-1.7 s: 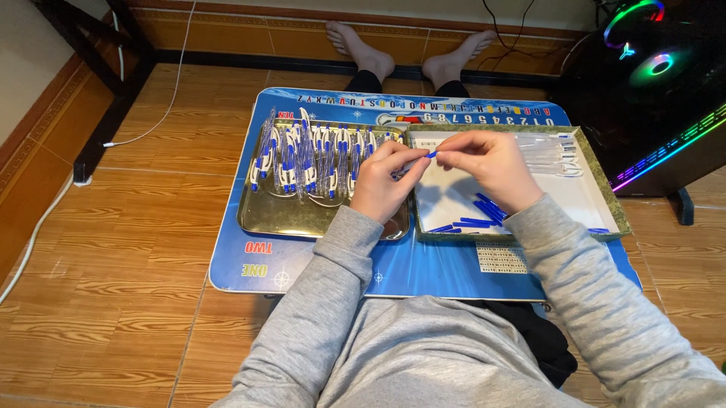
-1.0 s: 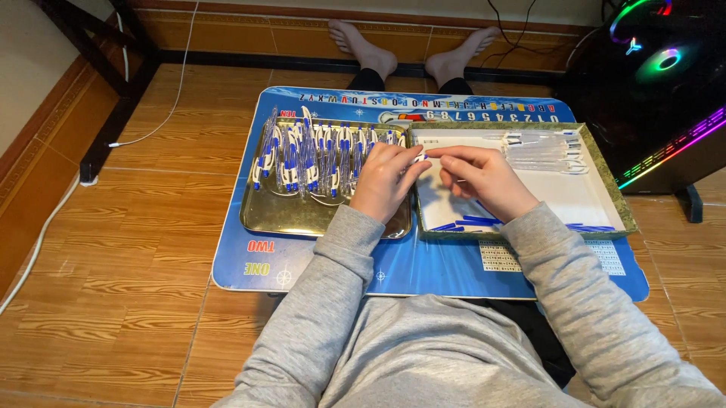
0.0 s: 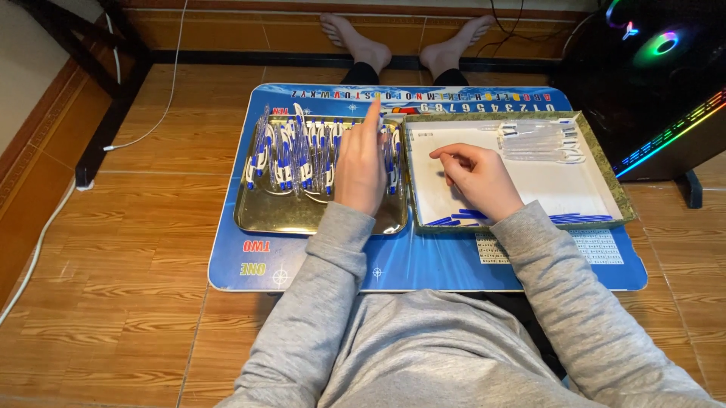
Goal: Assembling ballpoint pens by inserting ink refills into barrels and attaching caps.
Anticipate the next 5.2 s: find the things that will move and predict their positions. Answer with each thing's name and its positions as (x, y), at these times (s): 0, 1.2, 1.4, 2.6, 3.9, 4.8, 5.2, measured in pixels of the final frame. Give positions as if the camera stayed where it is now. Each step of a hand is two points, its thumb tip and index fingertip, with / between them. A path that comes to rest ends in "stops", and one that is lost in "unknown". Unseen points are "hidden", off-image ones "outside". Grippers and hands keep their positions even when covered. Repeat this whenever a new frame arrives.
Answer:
clear pen with white clip: (380, 129) (266, 131) (265, 131) (265, 130) hidden hidden hidden
clear pen with white clip: hidden hidden hidden (535, 145) (523, 146) (352, 120) (348, 116)
left hand: (379, 130)/(381, 100) (280, 150)/(277, 138) (275, 146)/(274, 137) (279, 140)/(276, 134) (354, 127)/(358, 112) (348, 106)/(354, 102) (354, 112)/(355, 106)
right hand: (445, 159)/(433, 157) (449, 161)/(439, 156) (487, 147)/(487, 137) (511, 158)/(511, 152) (525, 158)/(528, 147) (420, 159)/(419, 137) (427, 150)/(425, 144)

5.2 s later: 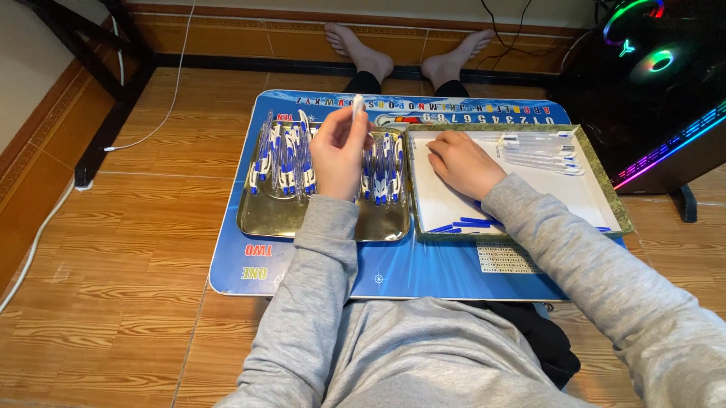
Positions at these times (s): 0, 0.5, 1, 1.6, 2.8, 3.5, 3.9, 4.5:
clear pen with white clip: (356, 119) (389, 146) (394, 151) (394, 150) (383, 146) (375, 139) (374, 139) (393, 148)
thin blue ink refill: hidden hidden hidden hidden (567, 231) (562, 211) (554, 195) (542, 172)
small metal spring: hidden (444, 149) (420, 139) (419, 132) hidden hidden hidden hidden
left hand: (363, 115)/(363, 109) (401, 139)/(410, 121) (415, 148)/(418, 138) (412, 147)/(417, 136) (400, 138)/(403, 125) (391, 132)/(393, 122) (387, 129)/(393, 120) (413, 138)/(414, 129)
right hand: (432, 154)/(430, 148) (448, 160)/(446, 150) (428, 141)/(422, 130) (431, 135)/(423, 119) (563, 234)/(563, 233) (550, 213)/(549, 211) (542, 197)/(542, 191) (533, 175)/(532, 170)

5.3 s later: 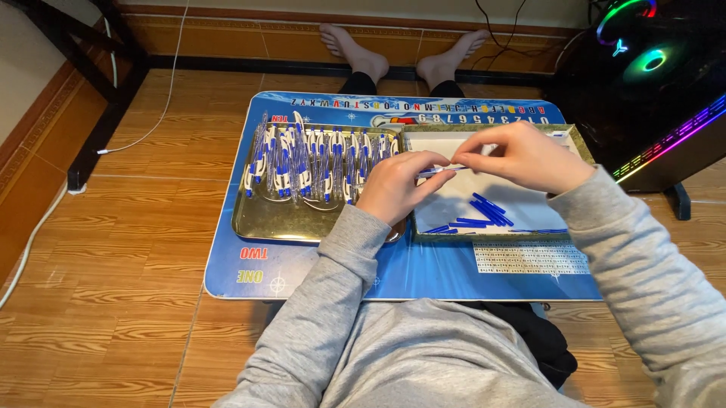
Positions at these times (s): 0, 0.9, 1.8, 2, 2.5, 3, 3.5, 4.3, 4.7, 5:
clear pen with white clip: (429, 172) (400, 158) (400, 161) (401, 162) (420, 195) (414, 195) (412, 192) (398, 163) stops
left hand: (444, 171)/(446, 164) (416, 156)/(418, 146) (414, 161)/(416, 151) (414, 161)/(416, 151) (432, 197)/(431, 193) (429, 201)/(417, 197) (428, 196)/(413, 196) (412, 159)/(408, 151) stops
right hand: (467, 158)/(458, 158) (415, 171)/(405, 152) (509, 143)/(510, 136) (523, 147)/(528, 135) (524, 145)/(529, 133) (455, 152)/(449, 139) (424, 161)/(420, 147) (443, 213)/(445, 205) (452, 228)/(452, 221) (453, 231)/(453, 223)

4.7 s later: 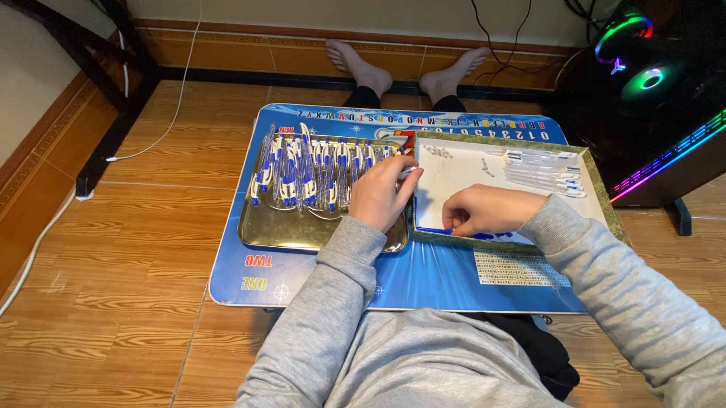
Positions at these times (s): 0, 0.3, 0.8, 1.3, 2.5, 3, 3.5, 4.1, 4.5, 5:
clear pen with white clip: (403, 173) (401, 174) (400, 176) (408, 186) (405, 175) (366, 129) (326, 133) (316, 142) stops
blue plastic pen plunger: (437, 231) (437, 231) (435, 230) (443, 168) (422, 164) hidden hidden hidden hidden hidden
left hand: (416, 171)/(414, 164) (416, 171)/(414, 165) (415, 172)/(415, 165) (427, 180)/(432, 174) (422, 170)/(422, 159) (366, 136)/(364, 120) (323, 138)/(324, 132) (328, 147)/(321, 143) (336, 145)/(317, 135) (334, 144)/(320, 132)
right hand: (456, 238)/(455, 230) (456, 240)/(457, 233) (448, 234)/(449, 233) (458, 161)/(452, 151) (435, 172)/(426, 164) (475, 170)/(464, 162) (480, 177)/(466, 173) (549, 224)/(546, 205) (555, 240)/(560, 230) (562, 247)/(565, 249)

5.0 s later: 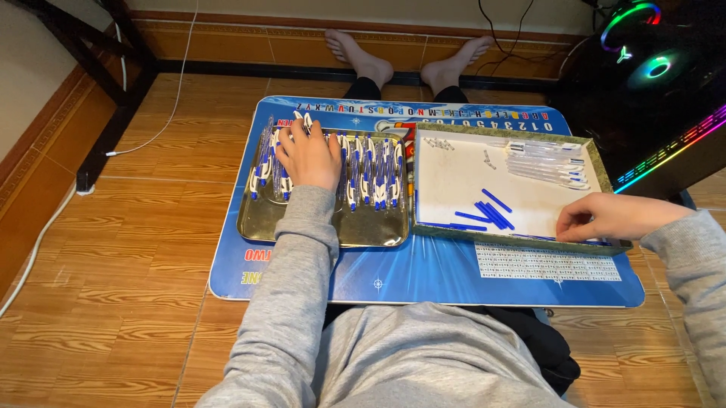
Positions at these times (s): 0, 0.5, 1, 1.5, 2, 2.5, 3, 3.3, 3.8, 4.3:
clear pen with white clip: hidden hidden (544, 170) (540, 164) (458, 119) (419, 119) (411, 109) (415, 114) (418, 116) (409, 121)
left hand: (331, 138)/(317, 126) (330, 139)/(320, 128) (330, 141)/(322, 132) (346, 131)/(341, 120) (427, 152)/(429, 145) (409, 150)/(413, 144) (399, 144)/(410, 144) (404, 145)/(412, 144) (405, 145)/(412, 146) (398, 141)/(399, 132)
right hand: (560, 240)/(563, 242) (562, 237)/(559, 232) (555, 181)/(553, 160) (552, 168)/(554, 157) (461, 167)/(451, 154) (425, 225)/(423, 219) (425, 223)/(423, 216) (425, 218)/(422, 209) (425, 217)/(423, 206) (420, 162)/(423, 154)

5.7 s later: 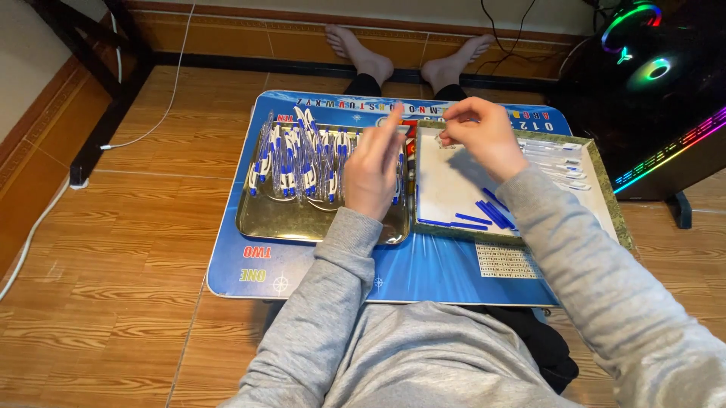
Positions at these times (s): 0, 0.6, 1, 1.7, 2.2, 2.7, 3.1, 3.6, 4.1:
clear pen with white clip: (394, 130) (404, 156) (404, 156) (400, 157) (401, 158) (410, 179) (413, 172) (420, 175) (403, 163)
thin blue ink refill: hidden hidden hidden (550, 234) (559, 240) (502, 176) (459, 166) (444, 171) hidden
small metal spring: (441, 139) (425, 137) (423, 140) hidden hidden hidden hidden hidden hidden
left hand: (397, 136)/(398, 107) (423, 153)/(423, 144) (422, 152)/(422, 146) (420, 153)/(418, 146) (421, 154)/(419, 147) (439, 174)/(440, 169) (433, 172)/(435, 167) (439, 177)/(440, 166) (427, 158)/(426, 150)
right hand: (451, 127)/(445, 116) (430, 135)/(428, 120) (429, 142)/(427, 125) (560, 244)/(558, 237) (567, 246)/(565, 244) (501, 179)/(499, 181) (474, 168)/(469, 169) (449, 153)/(441, 151) (477, 189)/(478, 173)

